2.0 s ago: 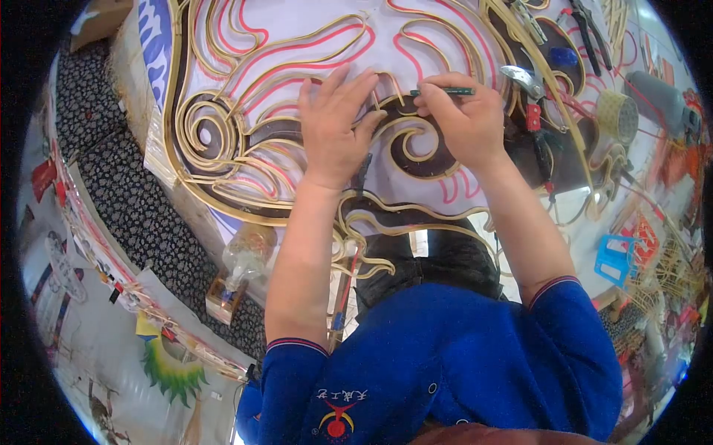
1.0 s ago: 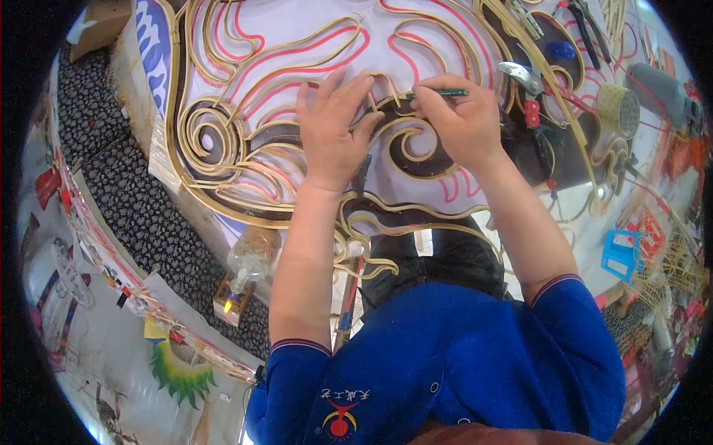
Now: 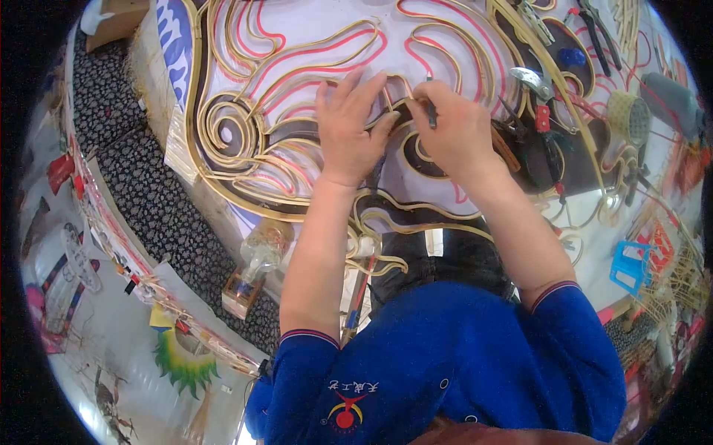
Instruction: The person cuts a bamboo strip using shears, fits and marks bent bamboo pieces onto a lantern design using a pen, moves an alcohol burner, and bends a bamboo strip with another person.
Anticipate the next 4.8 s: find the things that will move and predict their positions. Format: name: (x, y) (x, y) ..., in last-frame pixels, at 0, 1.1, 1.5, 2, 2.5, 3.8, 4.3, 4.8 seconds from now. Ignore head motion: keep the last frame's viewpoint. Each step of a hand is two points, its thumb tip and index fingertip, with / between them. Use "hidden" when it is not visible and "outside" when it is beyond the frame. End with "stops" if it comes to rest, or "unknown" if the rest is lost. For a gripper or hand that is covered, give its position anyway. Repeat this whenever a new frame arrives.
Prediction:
green pen: (430, 102) (480, 416) outside outside outside outside outside outside
small U-shaped bamboo piece: (398, 88) (353, 389) (309, 415) outside outside (316, 442) (317, 441) (320, 436)
left hand: (394, 115)/(385, 78) (337, 389)/(331, 377) (298, 416)/(294, 409) (307, 439)/(298, 436) (310, 441)/(301, 438) (310, 436)/(303, 435) stops
right hand: (414, 103)/(416, 98) (458, 411)/(453, 407) outside outside outside stops

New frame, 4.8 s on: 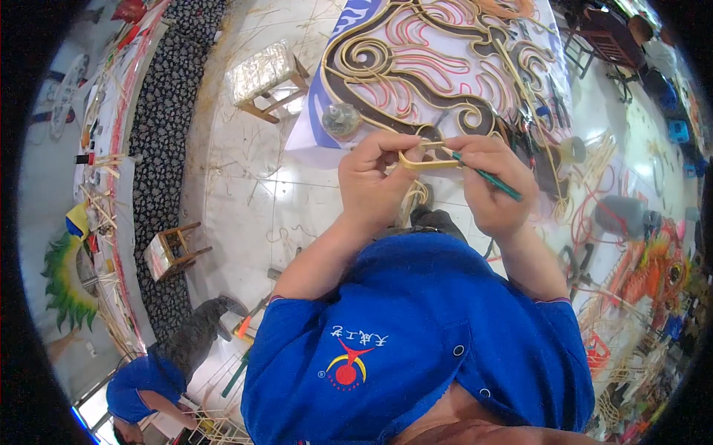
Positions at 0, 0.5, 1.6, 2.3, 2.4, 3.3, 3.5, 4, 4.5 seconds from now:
green pen: (487, 176) (489, 180) (508, 158) (495, 148) (491, 149) (495, 171) stops
small U-shaped bamboo piece: (426, 157) (428, 156) (425, 152) (440, 151) stops
left hand: (418, 152)/(413, 141) (424, 152)/(418, 141) (424, 164)/(421, 143) (433, 160)/(431, 134) (432, 166)/(432, 143) (432, 166)/(434, 151) stops

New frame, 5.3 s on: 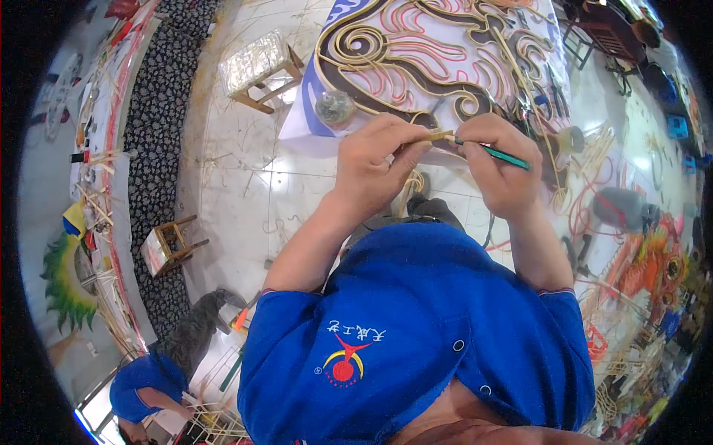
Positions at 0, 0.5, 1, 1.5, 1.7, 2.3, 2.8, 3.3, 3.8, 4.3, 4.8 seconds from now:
green pen: (494, 152) (492, 151) (493, 150) (491, 148) (490, 147) (489, 153) (502, 139) (494, 133) (486, 87) (481, 90) (480, 89)
small U-shaped bamboo piece: (435, 136) (435, 135) (434, 135) (433, 134) (431, 133) (436, 135) (456, 136) (471, 121) (468, 75) stops
right hand: (474, 145)/(463, 140) (472, 144)/(463, 138) (471, 143)/(463, 139) (470, 142)/(462, 138) (469, 140)/(461, 136) (468, 149)/(459, 146) (486, 135)/(478, 135) (485, 129)/(485, 134) (476, 85)/(477, 96) stops

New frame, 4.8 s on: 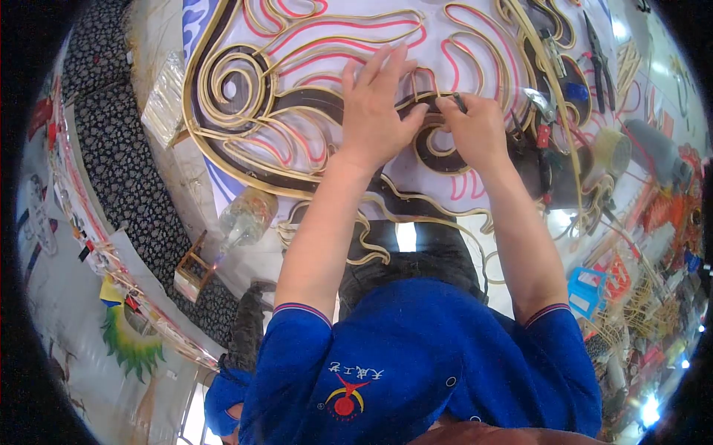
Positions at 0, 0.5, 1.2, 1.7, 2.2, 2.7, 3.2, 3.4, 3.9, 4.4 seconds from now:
green pen: (460, 103) (460, 103) (456, 108) (455, 107) (454, 115) (453, 114) (465, 117) (494, 125) (476, 110) (483, 107)
small U-shaped bamboo piece: (424, 79) (424, 79) (429, 81) (430, 80) (431, 80) (430, 79) (414, 74) (421, 76) (403, 71) (427, 78)
left hand: (420, 106)/(403, 47) (418, 102)/(404, 50) (412, 108)/(407, 53) (414, 106)/(406, 51) (413, 104)/(406, 51) (415, 106)/(405, 51) (411, 102)/(388, 48) (407, 102)/(394, 49) (401, 98)/(377, 49) (414, 104)/(405, 53)
right hand: (441, 100)/(446, 112) (439, 102)/(445, 111) (442, 103)/(443, 106) (441, 103)/(443, 105) (445, 113)/(445, 108) (444, 114)/(443, 108) (451, 111)/(448, 104) (471, 112)/(463, 108) (463, 99)/(457, 92) (471, 99)/(465, 93)

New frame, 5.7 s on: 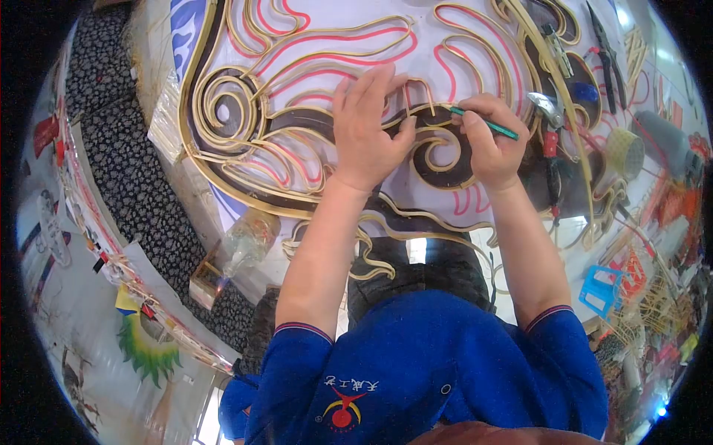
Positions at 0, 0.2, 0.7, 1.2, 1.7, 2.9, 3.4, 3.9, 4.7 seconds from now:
green pen: (482, 121) (483, 122) (489, 121) (484, 121) (484, 121) (475, 123) (454, 129) (482, 116) (468, 120)
small U-shaped bamboo piece: (418, 91) (418, 91) (421, 91) (419, 92) (419, 92) (417, 92) (415, 94) (417, 93) (396, 84)
left hand: (409, 118)/(391, 65) (408, 118)/(391, 66) (410, 118)/(395, 66) (409, 117)/(390, 64) (410, 118)/(391, 65) (408, 119)/(409, 91) (408, 118)/(408, 96) (409, 118)/(412, 93) (390, 109)/(385, 81)
right hand: (468, 113)/(461, 105) (468, 113)/(460, 106) (474, 111)/(468, 106) (468, 113)/(463, 108) (470, 112)/(464, 107) (457, 113)/(456, 107) (437, 128)/(438, 119) (464, 111)/(461, 101) (454, 114)/(452, 110)

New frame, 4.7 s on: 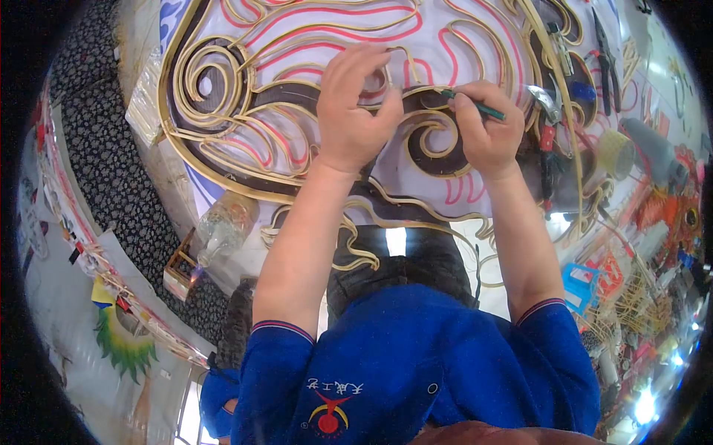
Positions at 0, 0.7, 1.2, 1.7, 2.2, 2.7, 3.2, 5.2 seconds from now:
green pen: (472, 105) (469, 102) (471, 103) (475, 104) (446, 116) (445, 112) (446, 111) hidden
small U-shaped bamboo piece: (400, 61) (399, 60) (400, 59) (405, 63) (395, 60) (390, 58) (391, 59) (420, 72)
left hand: (390, 87)/(389, 57) (389, 85)/(382, 52) (389, 85)/(382, 52) (392, 89)/(386, 49) (386, 88)/(358, 38) (386, 87)/(352, 38) (386, 86)/(353, 37) (410, 102)/(401, 46)
right hand: (458, 97)/(455, 93) (456, 96)/(454, 93) (455, 97)/(453, 95) (460, 96)/(456, 92) (437, 109)/(434, 102) stops

